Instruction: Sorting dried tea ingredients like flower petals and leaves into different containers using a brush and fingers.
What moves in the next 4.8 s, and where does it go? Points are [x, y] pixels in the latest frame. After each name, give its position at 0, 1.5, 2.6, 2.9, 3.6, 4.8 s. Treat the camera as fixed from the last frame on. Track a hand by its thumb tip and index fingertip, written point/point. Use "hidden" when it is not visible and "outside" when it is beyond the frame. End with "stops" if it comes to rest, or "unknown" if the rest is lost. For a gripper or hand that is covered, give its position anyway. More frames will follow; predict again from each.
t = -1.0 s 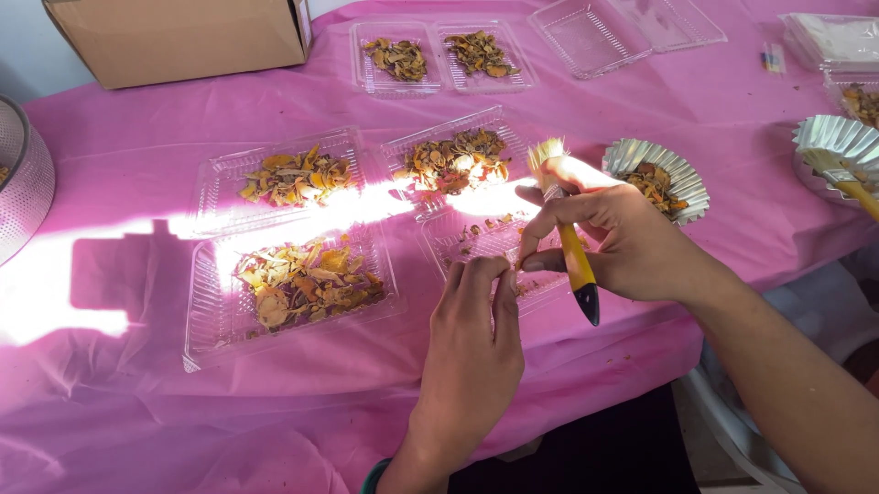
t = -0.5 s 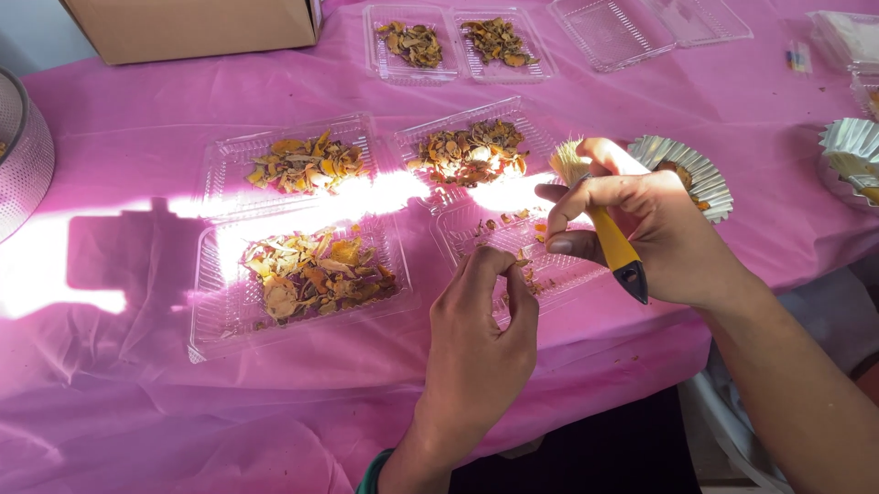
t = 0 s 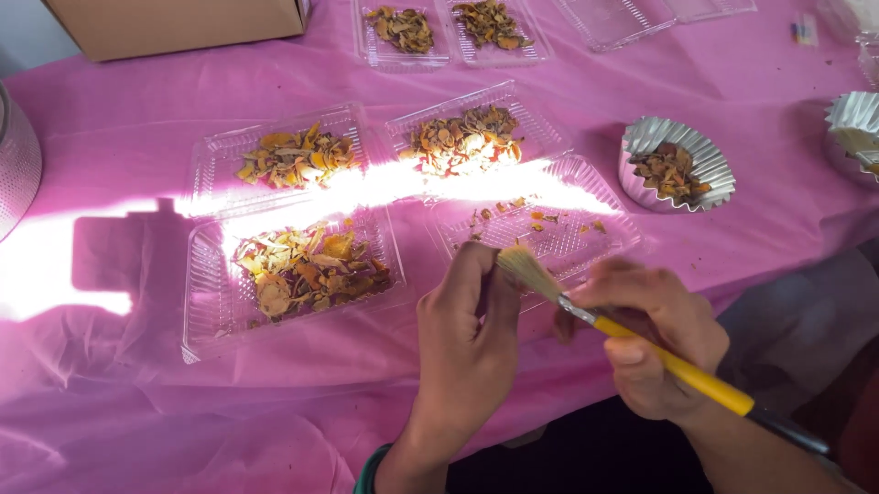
yellow-handled paintbrush: [662, 355] [696, 386] [802, 188] [750, 186] [580, 214] [682, 389]
left hand: [503, 275]/[496, 303] [526, 314]/[530, 319] [494, 297]/[499, 307] [474, 286]/[477, 288] [494, 287]/[496, 284] [497, 288]/[495, 298]
right hand: [627, 348]/[586, 298] [679, 380]/[691, 311] [743, 142]/[749, 148] [702, 150]/[686, 160] [547, 233]/[542, 228] [640, 358]/[605, 293]

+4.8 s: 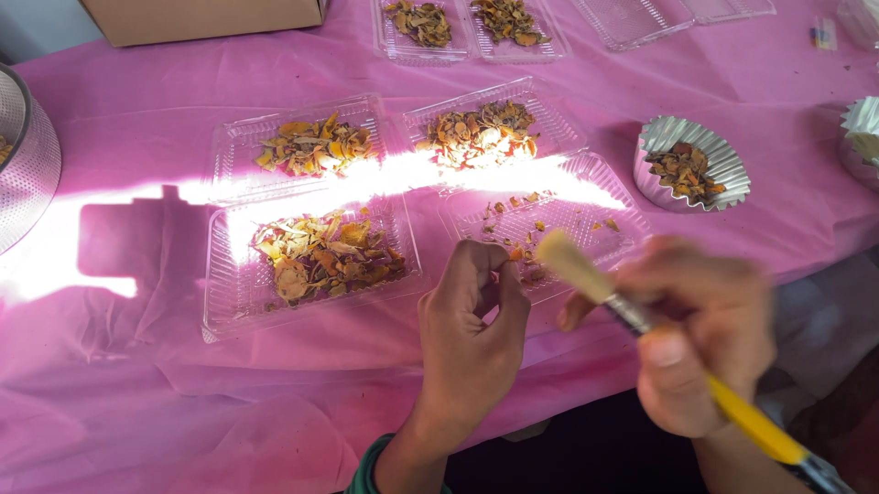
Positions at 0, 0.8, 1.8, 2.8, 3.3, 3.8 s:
yellow-handled paintbrush: [694, 370] [639, 362] [687, 419] [712, 383] [805, 185] [663, 289]
small orange-brown dried tea piece: [516, 254] [558, 324] [566, 323] [639, 343] [728, 145] hidden
left hand: [510, 275]/[508, 285] [554, 333]/[552, 350] [553, 334]/[566, 347] [627, 349]/[640, 352] [562, 333]/[566, 318] [668, 414]/[756, 405]
right hand: [653, 339]/[619, 279] [577, 333]/[564, 313] [652, 412]/[633, 375] [646, 354]/[639, 337] [731, 153]/[754, 152] [629, 279]/[609, 237]

